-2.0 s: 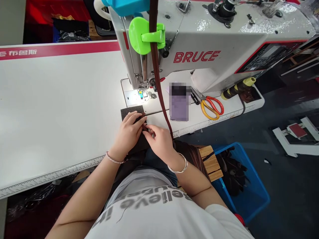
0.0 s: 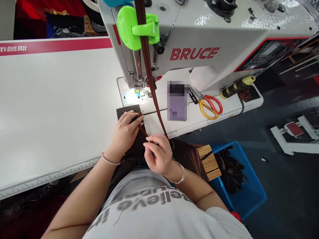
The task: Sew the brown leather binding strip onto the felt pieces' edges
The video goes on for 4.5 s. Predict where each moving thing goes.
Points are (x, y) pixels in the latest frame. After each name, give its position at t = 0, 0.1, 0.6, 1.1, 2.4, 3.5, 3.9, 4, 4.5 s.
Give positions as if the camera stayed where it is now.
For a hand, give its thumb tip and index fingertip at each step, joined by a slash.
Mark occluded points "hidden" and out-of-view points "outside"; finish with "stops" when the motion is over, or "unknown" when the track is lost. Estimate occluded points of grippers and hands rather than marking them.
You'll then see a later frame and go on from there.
dark brown felt piece: (137, 139) (137, 140) (137, 141) (138, 141) (139, 137) (139, 135) stops
brown leather binding strip: (144, 131) (144, 131) (143, 126) (143, 122) (146, 116) (146, 111) stops
left hand: (139, 123)/(146, 117) (139, 124)/(146, 117) (138, 123)/(145, 117) (140, 121)/(145, 114) (140, 119)/(143, 108) (141, 112)/(143, 105) stops
right hand: (150, 148)/(144, 145) (147, 141)/(142, 137) (138, 129)/(138, 127) (139, 126)/(141, 123) (146, 119)/(145, 115) (143, 111)/(141, 108) stops

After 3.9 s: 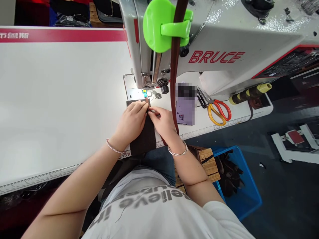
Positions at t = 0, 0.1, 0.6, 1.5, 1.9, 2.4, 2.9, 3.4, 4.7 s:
brown leather binding strip: (153, 112) (153, 112) (153, 112) (152, 111) (152, 111) (151, 111) (151, 111) (151, 116) (152, 119)
left hand: (147, 114)/(151, 106) (146, 114)/(152, 106) (146, 113)/(151, 106) (145, 112)/(152, 105) (146, 113)/(151, 105) (146, 112)/(150, 106) (146, 113)/(150, 105) (143, 110)/(148, 103) (143, 107)/(148, 102)
right hand: (149, 112)/(147, 109) (150, 112)/(147, 109) (151, 114)/(148, 110) (150, 112)/(148, 108) (150, 111)/(148, 110) (150, 111)/(148, 110) (148, 113)/(147, 111) (149, 119)/(149, 115) (151, 123)/(151, 120)

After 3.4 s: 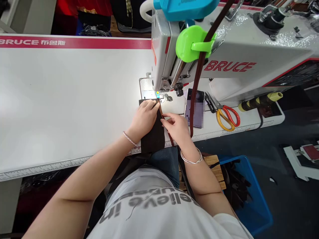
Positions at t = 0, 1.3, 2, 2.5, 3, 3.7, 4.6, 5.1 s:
dark brown felt piece: (154, 135) (154, 133) (154, 133) (154, 133) (154, 134) (150, 113) stops
brown leather binding strip: (162, 116) (163, 119) (163, 119) (163, 119) (163, 120) (164, 141) stops
left hand: (156, 111)/(160, 104) (156, 108)/(160, 104) (155, 108)/(160, 105) (156, 108)/(159, 105) (154, 107)/(159, 103) (161, 135)/(167, 124) (162, 138)/(168, 128) (162, 137)/(167, 128)
right hand: (161, 119)/(160, 116) (162, 123)/(162, 121) (162, 123)/(162, 121) (162, 123)/(162, 121) (162, 125)/(162, 121) (164, 153)/(160, 150) (196, 128)/(203, 118) (196, 130)/(202, 121)

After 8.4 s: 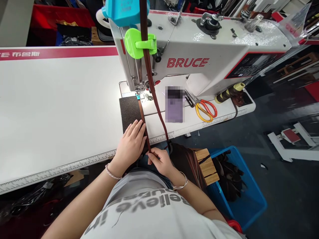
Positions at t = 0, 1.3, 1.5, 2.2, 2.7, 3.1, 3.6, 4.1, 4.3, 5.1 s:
dark brown felt piece: (131, 114) (131, 115) (131, 115) (130, 113) (130, 113) (130, 114) (134, 115) (137, 116) (136, 116) (131, 114)
brown leather binding strip: (148, 143) (147, 143) (149, 143) (149, 143) (150, 141) (150, 139) (206, 115) (216, 139) (208, 142) (151, 140)
right hand: (148, 153)/(146, 157) (147, 153)/(145, 156) (149, 152)/(147, 155) (149, 151)/(145, 154) (152, 150)/(151, 150) (161, 123)/(160, 113) (209, 123)/(204, 129) (220, 144)/(214, 143) (212, 146)/(208, 145) (155, 148)/(155, 147)

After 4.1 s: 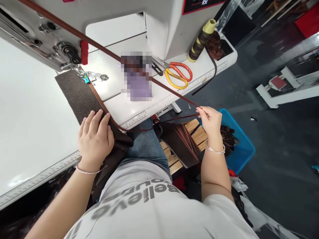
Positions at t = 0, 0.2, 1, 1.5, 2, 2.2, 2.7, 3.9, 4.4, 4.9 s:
dark brown felt piece: (84, 104) (82, 104) (76, 103) (78, 104) (76, 104) (76, 103) (76, 103) (78, 106) (76, 104) (74, 102)
brown leather binding strip: (195, 106) (189, 110) (121, 127) (117, 129) (115, 126) (115, 126) (115, 126) (118, 129) (117, 128) (115, 127)
left hand: (109, 129)/(110, 112) (110, 129)/(110, 112) (106, 126)/(108, 113) (106, 128)/(108, 114) (107, 129)/(108, 115) (108, 129)/(108, 115) (109, 129)/(107, 115) (111, 131)/(110, 117) (109, 131)/(108, 116) (105, 130)/(108, 120)
right hand: (199, 109)/(195, 110) (193, 114)/(190, 114) (127, 135)/(128, 133) (116, 137)/(120, 139) (132, 124)/(130, 123) (142, 95)/(141, 94) (136, 69)/(138, 60) (119, 137)/(121, 140) (117, 136)/(120, 140) (117, 134)/(119, 138)

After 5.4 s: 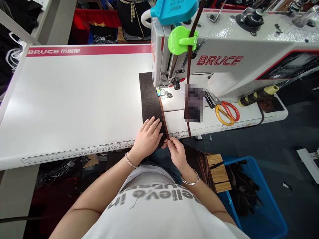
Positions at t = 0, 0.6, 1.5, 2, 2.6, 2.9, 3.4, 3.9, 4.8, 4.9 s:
dark brown felt piece: (151, 106) (150, 104) (149, 101) (149, 99) (149, 97) (149, 98) (149, 99) (149, 101) (149, 98) (149, 97)
left hand: (161, 133)/(163, 124) (157, 133)/(163, 125) (161, 134)/(164, 126) (162, 134)/(164, 125) (161, 135)/(164, 123) (154, 140)/(160, 128) (160, 144)/(161, 130) (158, 146)/(160, 131) (162, 137)/(163, 126) (162, 137)/(163, 126)
right hand: (168, 140)/(164, 143) (168, 139)/(164, 142) (167, 138)/(164, 140) (167, 138)/(163, 140) (166, 139)/(162, 140) (161, 141)/(161, 143) (161, 146)/(163, 150) (168, 147)/(169, 150) (170, 142)/(166, 147) (169, 142)/(165, 146)

